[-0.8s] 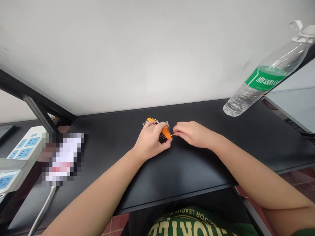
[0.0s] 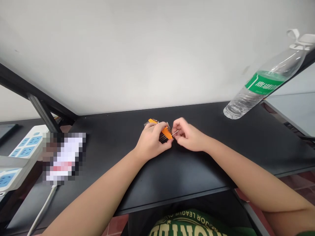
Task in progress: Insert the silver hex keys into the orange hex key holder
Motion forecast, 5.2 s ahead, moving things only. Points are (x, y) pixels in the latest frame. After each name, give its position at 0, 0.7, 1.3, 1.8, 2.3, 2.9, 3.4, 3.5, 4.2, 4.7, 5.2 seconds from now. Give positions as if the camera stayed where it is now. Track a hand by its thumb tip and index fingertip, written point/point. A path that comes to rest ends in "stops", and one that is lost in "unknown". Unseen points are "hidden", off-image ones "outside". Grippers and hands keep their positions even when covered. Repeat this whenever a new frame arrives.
orange hex key holder: (167, 133) (167, 133) (168, 134) (167, 133) (167, 134) (169, 134) (167, 133) (167, 133) (178, 129) (187, 123) (185, 127)
orange hex key holder: (152, 122) (152, 122) (152, 122) (152, 122) (152, 122) (152, 122) (152, 122) (152, 122) (155, 124) (157, 125) (158, 126)
left hand: (169, 138)/(168, 126) (169, 138)/(168, 126) (170, 138)/(170, 126) (169, 138)/(169, 125) (169, 139)/(169, 125) (170, 140)/(170, 126) (170, 139)/(167, 119) (169, 139)/(166, 118) (164, 131)/(162, 121) (156, 128)/(156, 118) (157, 129)/(159, 120)
right hand: (177, 137)/(175, 130) (179, 130)/(179, 133) (179, 133)/(185, 137) (187, 140)/(188, 143) (183, 140)/(184, 142) (183, 139)/(184, 142) (174, 138)/(175, 136) (174, 136)/(176, 136) (180, 128)/(176, 124) (188, 121)/(186, 121) (183, 130)/(179, 124)

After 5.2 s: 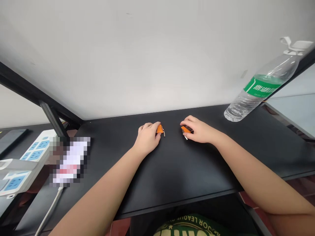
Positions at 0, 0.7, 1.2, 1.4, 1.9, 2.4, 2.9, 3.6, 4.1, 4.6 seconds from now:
orange hex key holder: (186, 130) (185, 127) (187, 123) stops
orange hex key holder: (160, 129) (165, 132) (168, 135) (169, 137) (169, 138) (169, 138) (170, 135) (168, 137) (167, 134) (167, 134)
left hand: (159, 133)/(161, 124) (165, 134)/(166, 129) (169, 139)/(169, 130) (170, 141)/(170, 131) (169, 141)/(170, 131) (172, 141)/(171, 129) (170, 140)/(170, 130) (168, 139)/(166, 139) (167, 136)/(163, 138) (166, 137)/(163, 139)
right hand: (184, 133)/(181, 127) (179, 133)/(177, 125) (172, 137)/(168, 134) (171, 139)/(169, 136) (171, 136)/(173, 137) (170, 133)/(171, 133) (174, 132)/(175, 135) (171, 132)/(173, 133) (172, 132)/(176, 138) (172, 133)/(176, 137)

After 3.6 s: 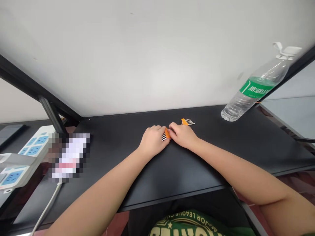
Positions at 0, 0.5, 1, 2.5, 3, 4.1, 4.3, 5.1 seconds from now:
orange hex key holder: (167, 134) (166, 132) (166, 131) (165, 130) (163, 131) (165, 133) (165, 133) (163, 129)
left hand: (167, 137)/(165, 136) (166, 134)/(162, 135) (165, 134)/(162, 136) (166, 134)/(163, 131) (163, 135)/(161, 132) (166, 137)/(164, 131) (166, 137)/(164, 130) (165, 133)/(163, 126)
right hand: (170, 130)/(172, 131) (171, 130)/(174, 136) (171, 131)/(175, 135) (172, 128)/(174, 128) (177, 126)/(178, 127) (177, 130)/(177, 130) (177, 132)/(177, 131) (179, 132)/(178, 132)

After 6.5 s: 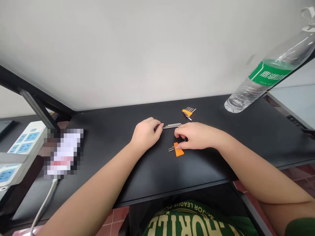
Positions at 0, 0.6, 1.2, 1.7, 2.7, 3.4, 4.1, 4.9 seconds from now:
orange hex key holder: (179, 149) (175, 145) (168, 134) (169, 132) (167, 129) stops
bunch of small silver hex keys: (172, 149) (173, 139) (175, 130) (174, 125) stops
left hand: (161, 124)/(160, 128) (170, 139)/(169, 138) (167, 138)/(168, 132) (166, 134)/(168, 129) (165, 132)/(166, 124) stops
right hand: (179, 146)/(180, 141) (179, 139)/(181, 143) (175, 131)/(171, 127) (173, 129)/(171, 126) (170, 122)/(174, 124) (172, 128)/(169, 122) (172, 130)/(168, 125) (172, 123)/(171, 123)

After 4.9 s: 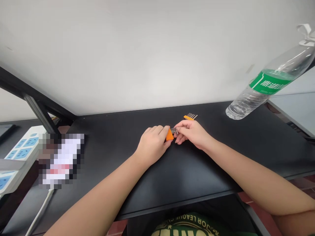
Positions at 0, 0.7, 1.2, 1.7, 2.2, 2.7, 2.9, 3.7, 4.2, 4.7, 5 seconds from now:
orange hex key holder: (169, 135) (169, 135) (167, 132) (162, 130) stops
bunch of small silver hex keys: (175, 132) (175, 130) (173, 129) (177, 126) (177, 126) (177, 126) (176, 126) hidden hidden hidden hidden
left hand: (168, 137)/(169, 130) (169, 136)/(170, 129) (165, 134)/(166, 126) (161, 133)/(162, 125) (162, 133)/(162, 126) (162, 133)/(162, 125) (163, 133)/(162, 125) (164, 134)/(163, 125) (164, 132)/(162, 122) (164, 133)/(163, 122) (165, 134)/(164, 124)
right hand: (175, 129)/(174, 130) (175, 127)/(177, 130) (174, 126)/(179, 128) (178, 126)/(182, 127) (182, 125)/(181, 127) (184, 123)/(181, 126) (183, 124)/(179, 127) (180, 133)/(177, 132) (182, 135)/(182, 137) (184, 131)/(184, 133) (182, 128)/(180, 133)

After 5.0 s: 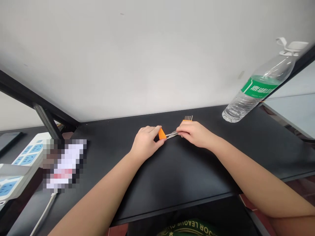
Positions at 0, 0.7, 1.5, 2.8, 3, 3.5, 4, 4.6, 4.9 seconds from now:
long silver hex key: (171, 134) (173, 136) (172, 137) (172, 135) (172, 135) (170, 135) (170, 141) (167, 138) (167, 139)
left hand: (164, 137)/(163, 129) (166, 138)/(164, 129) (162, 140)/(166, 129) (164, 137)/(165, 127) (164, 138)/(166, 128) (167, 140)/(168, 130) (168, 141)/(168, 132) (163, 140)/(165, 131) (166, 141)/(165, 133)
right hand: (180, 132)/(178, 136) (180, 133)/(176, 137) (177, 136)/(176, 139) (181, 137)/(180, 140) (181, 134)/(177, 138) (180, 136)/(174, 139) (170, 137)/(172, 138) (178, 134)/(176, 136) (179, 133)/(178, 134)

